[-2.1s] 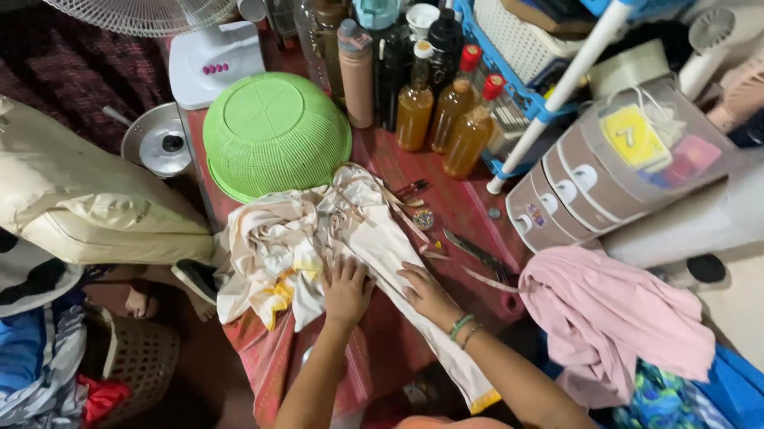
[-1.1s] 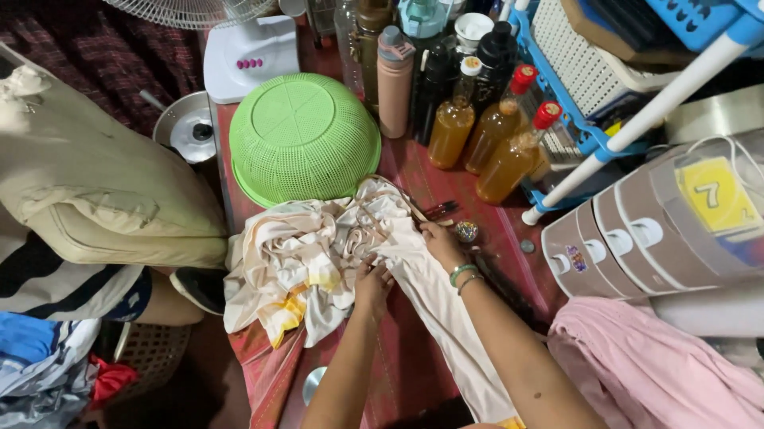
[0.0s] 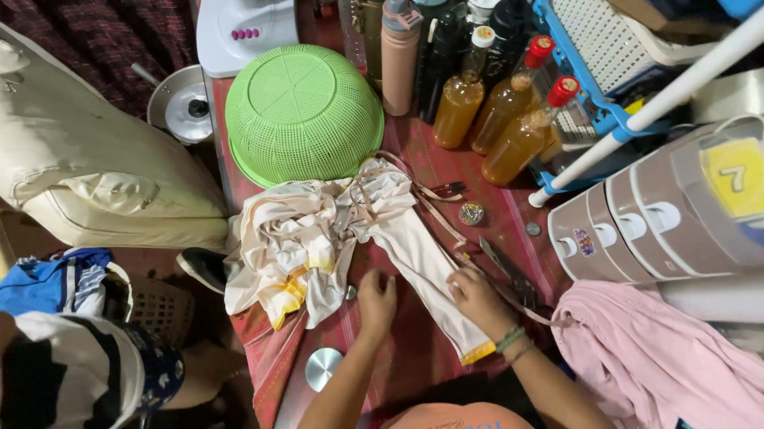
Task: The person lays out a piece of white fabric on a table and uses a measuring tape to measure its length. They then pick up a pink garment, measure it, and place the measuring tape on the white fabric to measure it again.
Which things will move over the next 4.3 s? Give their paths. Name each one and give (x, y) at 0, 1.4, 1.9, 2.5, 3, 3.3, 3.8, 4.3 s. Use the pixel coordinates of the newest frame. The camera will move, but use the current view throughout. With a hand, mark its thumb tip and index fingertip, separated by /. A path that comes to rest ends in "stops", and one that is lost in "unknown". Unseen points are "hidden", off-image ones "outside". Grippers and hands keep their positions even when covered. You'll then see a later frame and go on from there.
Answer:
white garment with yellow trim: (364, 224) (369, 242) (368, 240) (364, 240) (362, 238) (360, 244) (364, 248) (373, 250)
left hand: (391, 276)/(385, 271) (416, 346)/(402, 326) (396, 317)/(387, 289) (412, 302)/(401, 269) (387, 275)/(377, 251) (412, 318)/(407, 287) (428, 340)/(428, 307) (447, 387)/(451, 345)
right hand: (450, 286)/(444, 279) (460, 292)/(465, 297) (430, 277)/(433, 274) (422, 263)/(420, 255) (397, 301)/(400, 271) (414, 343)/(414, 305) (466, 363)/(457, 347) (530, 355)/(544, 328)

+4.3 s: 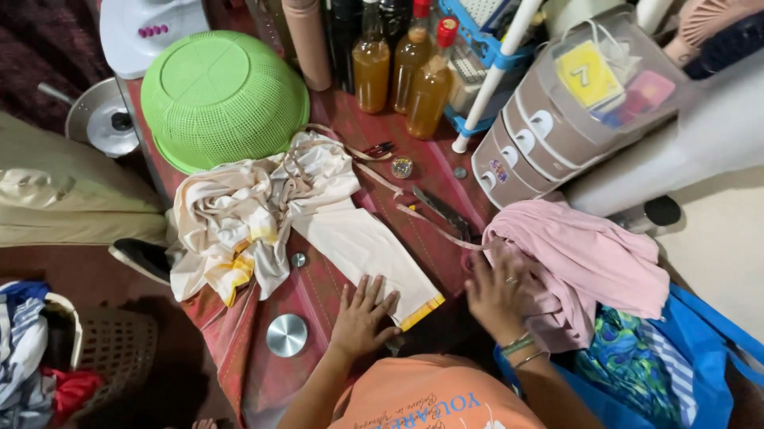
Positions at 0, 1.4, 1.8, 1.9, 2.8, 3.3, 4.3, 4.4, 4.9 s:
left hand: (401, 330)/(398, 289) (391, 330)/(390, 324) (390, 320)/(386, 320) (389, 321)/(387, 320) (378, 300)/(377, 298) (378, 297)/(378, 296) (395, 340)/(381, 295) (393, 340)/(380, 292) (364, 305)/(352, 276)
right hand: (467, 280)/(473, 250) (435, 319)/(427, 300) (422, 295)/(427, 288) (418, 298)/(424, 288) (413, 311)/(419, 301) (430, 290)/(428, 294) (403, 330)/(397, 291) (410, 323)/(406, 285) (373, 328)/(365, 294)

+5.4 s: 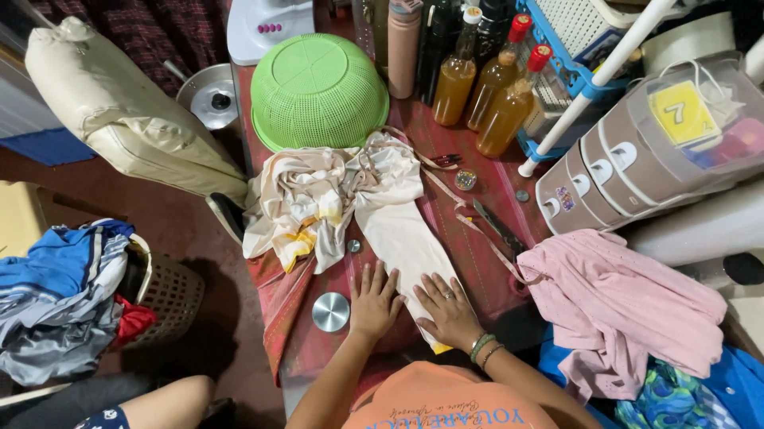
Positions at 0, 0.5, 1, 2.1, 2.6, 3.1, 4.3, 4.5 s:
white garment with yellow trim: (368, 204) (361, 205) (359, 212) (352, 220) (354, 212) (363, 198) stops
left hand: (405, 296)/(397, 269) (375, 349)/(370, 318) (354, 370)/(351, 339) (364, 354)/(338, 320) (385, 357)/(364, 318) (380, 313)/(370, 287) (354, 241)/(352, 224) (360, 242)/(362, 226)
right hand: (413, 321)/(412, 287) (411, 316)/(408, 284) (393, 316)/(403, 286) (388, 281)/(382, 264) (400, 281)/(397, 264) (437, 247)/(434, 233) (415, 258)/(414, 242) (422, 214)/(420, 208)

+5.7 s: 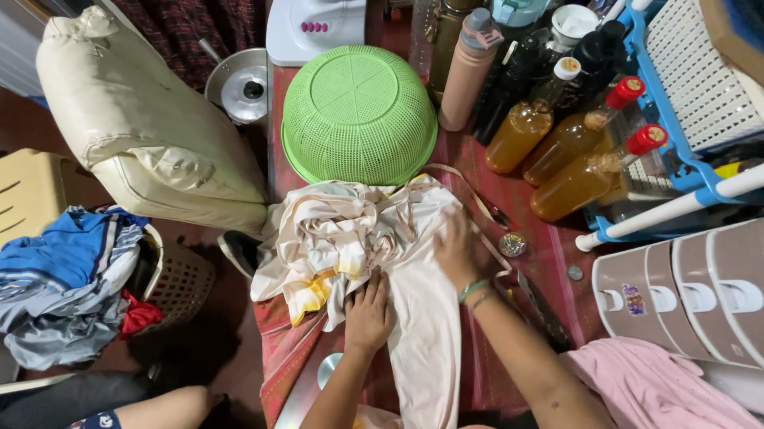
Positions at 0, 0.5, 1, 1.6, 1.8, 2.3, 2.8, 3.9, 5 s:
white garment with yellow trim: (392, 250) (390, 249) (393, 246) (398, 244) (403, 242) (403, 240) (403, 243) (402, 246) (399, 239)
left hand: (391, 301)/(384, 272) (385, 296)/(380, 271) (397, 353)/(387, 322) (407, 410)/(398, 419) (410, 391)/(402, 396) (388, 371)/(376, 376) (412, 379)/(412, 343) (384, 397)/(388, 374) unknown
right hand: (436, 231)/(442, 209) (425, 250)/(446, 223) (399, 289)/(398, 259) (412, 332)/(415, 298) (412, 321)/(416, 285) (414, 294)/(418, 264) (438, 410)/(428, 371) (395, 378)/(404, 347) (404, 354)/(433, 333)

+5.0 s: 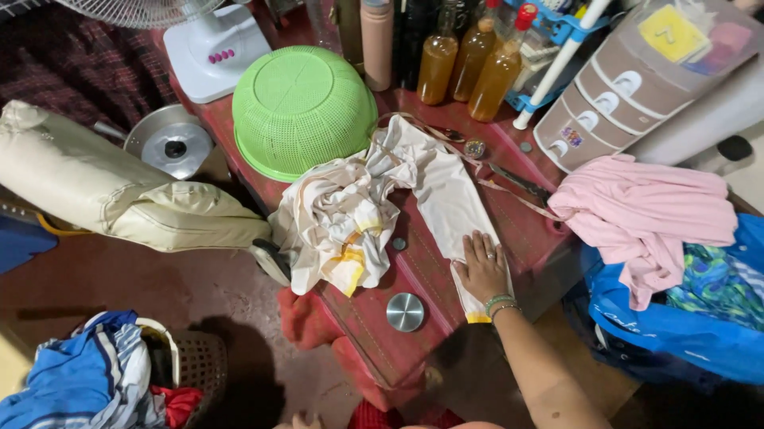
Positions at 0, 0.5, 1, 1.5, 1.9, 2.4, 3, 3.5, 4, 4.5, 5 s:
white garment with yellow trim: (400, 179) (395, 181) (402, 188) (411, 194) (416, 185) (414, 178) (412, 183) (415, 197) (415, 201) (410, 184) (410, 200)
right hand: (452, 260)/(463, 233) (464, 290)/(473, 260) (489, 321)/(517, 303) (514, 353)/(498, 340) (532, 331)/(544, 338) (486, 255)/(509, 240) (528, 302)/(532, 317) (601, 398)/(603, 409) (588, 403)/(581, 412) (542, 375)/(543, 377) (528, 373)/(532, 374)

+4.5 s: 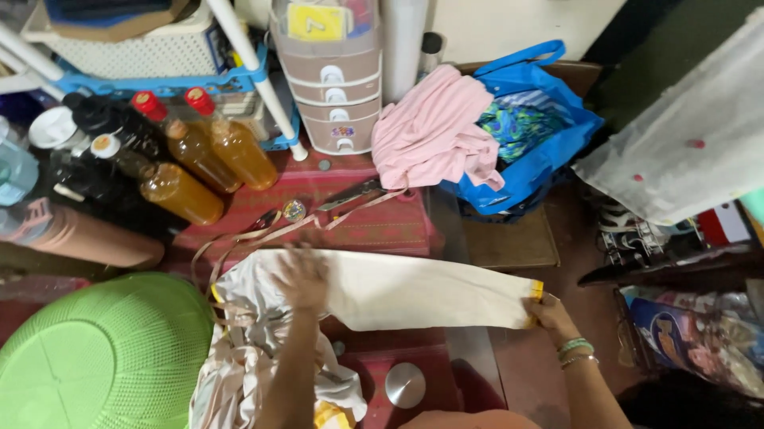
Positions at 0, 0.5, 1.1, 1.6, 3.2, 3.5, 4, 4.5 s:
white garment with yellow trim: (292, 304) (308, 310) (302, 321) stops
pink garment: (434, 131) (434, 131) (434, 131) (434, 131) hidden (477, 86) (523, 73) (492, 106)
left hand: (322, 259)/(305, 238) (368, 302)/(347, 276) (437, 329)/(403, 311) (436, 325)/(399, 310) (433, 323)/(391, 316) stops
right hand: (522, 297)/(523, 294) (513, 303)/(514, 297) (566, 314)/(565, 314) (496, 235)/(491, 228) unknown

